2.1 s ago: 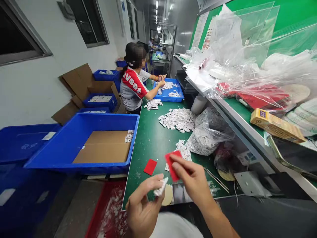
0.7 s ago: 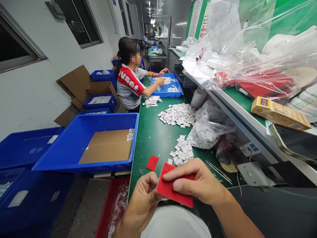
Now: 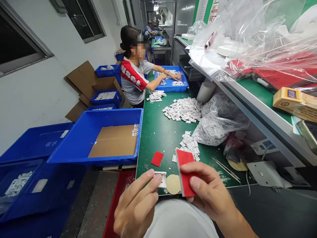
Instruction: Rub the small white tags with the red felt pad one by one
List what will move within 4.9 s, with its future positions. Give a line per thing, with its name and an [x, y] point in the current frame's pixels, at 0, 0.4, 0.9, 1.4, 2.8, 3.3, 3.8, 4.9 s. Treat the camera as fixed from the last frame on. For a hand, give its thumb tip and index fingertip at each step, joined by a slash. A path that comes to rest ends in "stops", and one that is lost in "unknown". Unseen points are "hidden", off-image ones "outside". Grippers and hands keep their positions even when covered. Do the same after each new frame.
red felt pad: [186, 173] [178, 163] [182, 158] [194, 148] [234, 159] [234, 165] [234, 169] [192, 159]
small white tag: [160, 179] [162, 178] [159, 182] [162, 180] [204, 169] [236, 121] hidden hidden
left hand: [157, 188]/[160, 195] [163, 192]/[157, 200] [160, 180]/[145, 191] [166, 181]/[151, 182] [204, 166]/[203, 167] [238, 126]/[229, 125] [181, 150]/[178, 147] [175, 184]/[152, 167]
right hand: [190, 181]/[181, 172] [177, 164]/[172, 155] [172, 168]/[165, 160] [183, 153]/[178, 147] [227, 180]/[226, 173] unknown

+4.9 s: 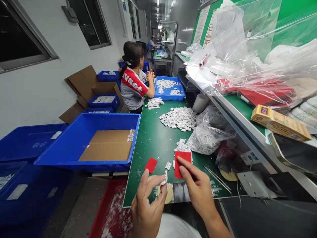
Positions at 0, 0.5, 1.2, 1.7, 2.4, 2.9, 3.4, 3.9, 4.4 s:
red felt pad: [183, 165] [177, 183] [173, 179] [182, 176] [191, 175] [193, 181] [208, 236] [218, 186] hidden
small white tag: [164, 178] [159, 188] [162, 185] [172, 192] [165, 198] [167, 200] [179, 188] [201, 188] hidden
left hand: [166, 190]/[145, 171] [165, 186]/[153, 180] [161, 187]/[161, 181] [162, 206]/[167, 208] [167, 198]/[154, 211] [170, 203]/[154, 207] [179, 186]/[175, 178] [202, 180]/[196, 180] [189, 129]/[187, 127]
right hand: [176, 179]/[170, 170] [176, 175]/[171, 166] [178, 175]/[172, 167] [185, 184]/[179, 176] [182, 184]/[180, 173] [194, 180]/[187, 172] outside [217, 175]/[210, 166] unknown

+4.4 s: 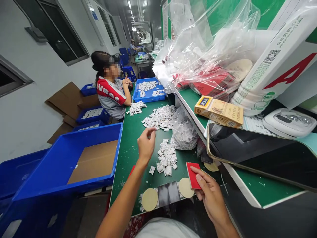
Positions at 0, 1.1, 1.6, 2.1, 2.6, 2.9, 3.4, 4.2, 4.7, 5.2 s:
red felt pad: hidden [133, 181] [113, 226] [122, 200] [130, 182] [143, 176] [146, 167] [134, 180] [118, 186] [127, 195]
small white tag: [152, 170] [122, 197] [115, 193] [109, 199] [121, 190] [120, 198] [122, 191] [121, 199] [117, 200] [112, 201]
left hand: [159, 130]/[159, 128] [119, 197]/[116, 198] [117, 196]/[100, 200] [113, 195]/[102, 193] [122, 192]/[127, 194] [122, 196]/[126, 199] [121, 189]/[127, 187] [119, 198]/[124, 193] [112, 210]/[116, 203] [112, 204]/[103, 206]

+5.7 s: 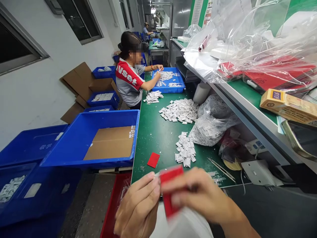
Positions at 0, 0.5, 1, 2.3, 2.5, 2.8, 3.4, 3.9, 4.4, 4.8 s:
red felt pad: [173, 190] [184, 154] [191, 159] [191, 153] [186, 181] [203, 153] [232, 174] [220, 174] [196, 168] [172, 170]
small white tag: [158, 176] [161, 183] [159, 190] [161, 188] [164, 186] [181, 188] hidden hidden hidden hidden
small white tag: hidden hidden hidden hidden hidden hidden hidden hidden [172, 150] [165, 174]
left hand: [157, 184]/[161, 186] [157, 195]/[162, 201] [156, 197]/[160, 205] [157, 183]/[159, 172] [161, 174]/[165, 171] [180, 177]/[179, 178] [182, 126]/[181, 123] [180, 146]/[178, 143] [173, 149]/[172, 148] [166, 167]/[167, 170]
right hand: [182, 214]/[165, 208] [172, 173]/[172, 156] [182, 165]/[180, 155] [189, 158]/[183, 150] [185, 176]/[173, 170] [200, 159]/[191, 155] [231, 177]/[216, 178] [229, 169]/[217, 159] [198, 163]/[193, 162] [176, 186]/[165, 178]

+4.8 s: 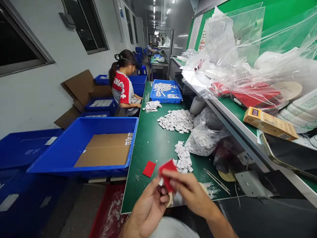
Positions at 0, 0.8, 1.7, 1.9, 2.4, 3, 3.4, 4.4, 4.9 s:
red felt pad: [169, 175] [174, 178] [173, 166] [181, 156] [178, 160] [174, 167] [175, 170] [173, 169] [189, 173]
small white tag: [161, 181] [160, 182] [151, 188] [143, 194] [158, 186] [161, 196] [165, 212] [158, 206] [163, 195]
left hand: [163, 173]/[164, 177] [159, 184]/[146, 171] [153, 189]/[145, 191] [148, 190]/[132, 184] [156, 179]/[158, 180] [159, 194]/[161, 193] [163, 206]/[162, 205] [151, 223]/[146, 222] [160, 217]/[163, 213]
right hand: [172, 191]/[162, 183] [172, 177]/[166, 165] [171, 169]/[170, 154] [181, 160]/[177, 153] unknown

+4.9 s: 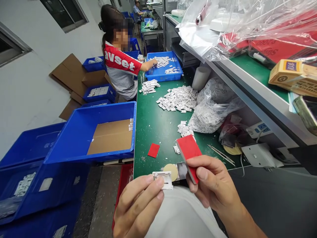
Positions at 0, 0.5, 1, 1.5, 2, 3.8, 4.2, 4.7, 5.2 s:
red felt pad: [191, 157] [180, 168] [182, 176] [214, 161] [219, 165] [176, 148] [180, 159] [174, 153] [177, 155]
small white tag: [163, 180] [163, 176] [163, 173] [208, 107] hidden hidden hidden hidden hidden
small white tag: hidden hidden hidden hidden hidden hidden [148, 162] [163, 171] [167, 188]
right hand: [198, 168]/[189, 159] [180, 166]/[174, 154] [184, 178]/[172, 172] [211, 163]/[204, 157] [220, 162]/[209, 161] [174, 159]/[168, 155] [182, 161]/[175, 154] [175, 165]/[168, 161] [168, 161]/[165, 156]

